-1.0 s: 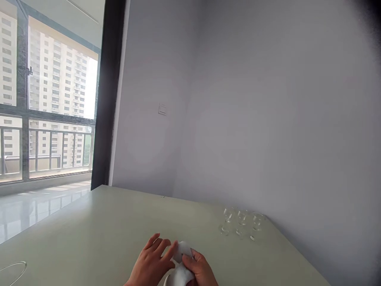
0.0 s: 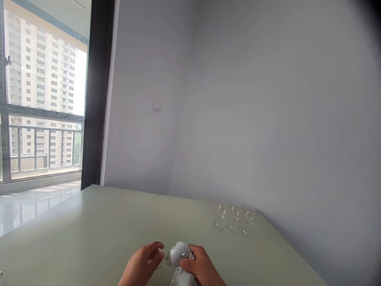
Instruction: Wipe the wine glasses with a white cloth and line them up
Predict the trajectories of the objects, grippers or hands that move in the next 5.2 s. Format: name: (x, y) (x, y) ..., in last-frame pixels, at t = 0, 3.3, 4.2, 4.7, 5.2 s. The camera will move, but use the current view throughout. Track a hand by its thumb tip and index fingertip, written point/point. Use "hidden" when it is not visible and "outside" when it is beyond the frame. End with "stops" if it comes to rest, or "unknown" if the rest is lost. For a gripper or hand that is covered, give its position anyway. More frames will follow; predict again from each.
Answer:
clear wine glass: (173, 256) (167, 243) (163, 243) (165, 245) (150, 235)
white cloth: (182, 265) hidden (173, 265) (169, 278) (174, 268)
left hand: (167, 255)/(167, 258) (158, 251)/(168, 252) (165, 247)/(168, 257) (165, 246)/(172, 249) (154, 235)/(158, 240)

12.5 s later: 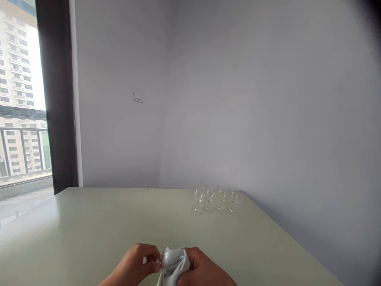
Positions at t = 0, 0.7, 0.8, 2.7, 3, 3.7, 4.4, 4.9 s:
clear wine glass: (167, 260) (168, 254) (168, 254) (168, 242) (169, 241) (170, 239) (170, 238) (162, 238)
white cloth: (174, 267) (172, 264) (174, 261) (183, 235) (189, 230) (170, 249) (170, 249) (178, 260)
left hand: (159, 263)/(156, 270) (156, 256)/(164, 249) (156, 258)/(163, 254) (165, 250)/(164, 271) unknown
right hand: outside/(175, 261) (180, 251)/(172, 259) (173, 265)/(175, 253) (174, 262)/(168, 239) (191, 240)/(186, 223) (182, 240)/(169, 248) (161, 271)/(156, 258) (179, 247)/(177, 257)

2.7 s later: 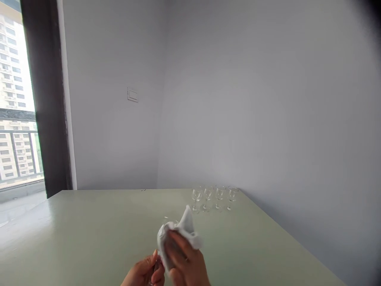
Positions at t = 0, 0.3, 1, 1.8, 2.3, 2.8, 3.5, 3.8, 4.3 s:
clear wine glass: (164, 245) (165, 243) (165, 241) (163, 241) (156, 241) (163, 250) (145, 240) (143, 241) (130, 236)
white cloth: (179, 237) (185, 231) (167, 252) (167, 251) (175, 262) (165, 280) (162, 276) (161, 275) (159, 272)
right hand: (170, 266)/(164, 242) (188, 241)/(182, 225) (178, 242)/(166, 251) (158, 274)/(153, 261) (175, 249)/(174, 259) (161, 278)/(162, 284) unknown

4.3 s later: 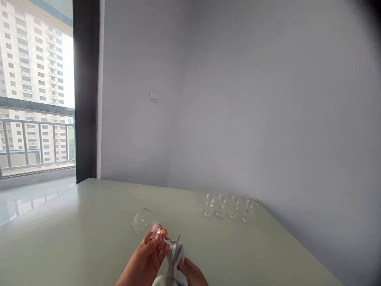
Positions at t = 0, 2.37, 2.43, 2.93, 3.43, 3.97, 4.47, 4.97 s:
clear wine glass: (151, 228) (269, 225) (271, 224) (265, 214) (265, 217) stops
white cloth: (171, 270) hidden hidden hidden hidden (174, 265) (184, 257) (182, 268)
right hand: (179, 258)/(174, 264) (259, 230)/(258, 236) (262, 229)/(262, 236) (257, 221)/(260, 224) (254, 230)/(252, 234) (188, 250)/(182, 254) (201, 248)/(190, 242) (197, 265)/(189, 270)

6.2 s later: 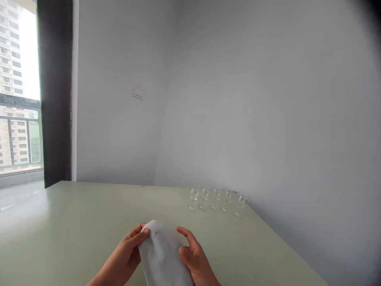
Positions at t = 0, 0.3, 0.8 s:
white cloth: (164, 255) (166, 261) (176, 260)
left hand: (150, 229)/(149, 233) (150, 233)/(150, 225) (169, 263)/(169, 260)
right hand: (181, 246)/(177, 232) (178, 257)/(175, 247) (183, 248)/(177, 236)

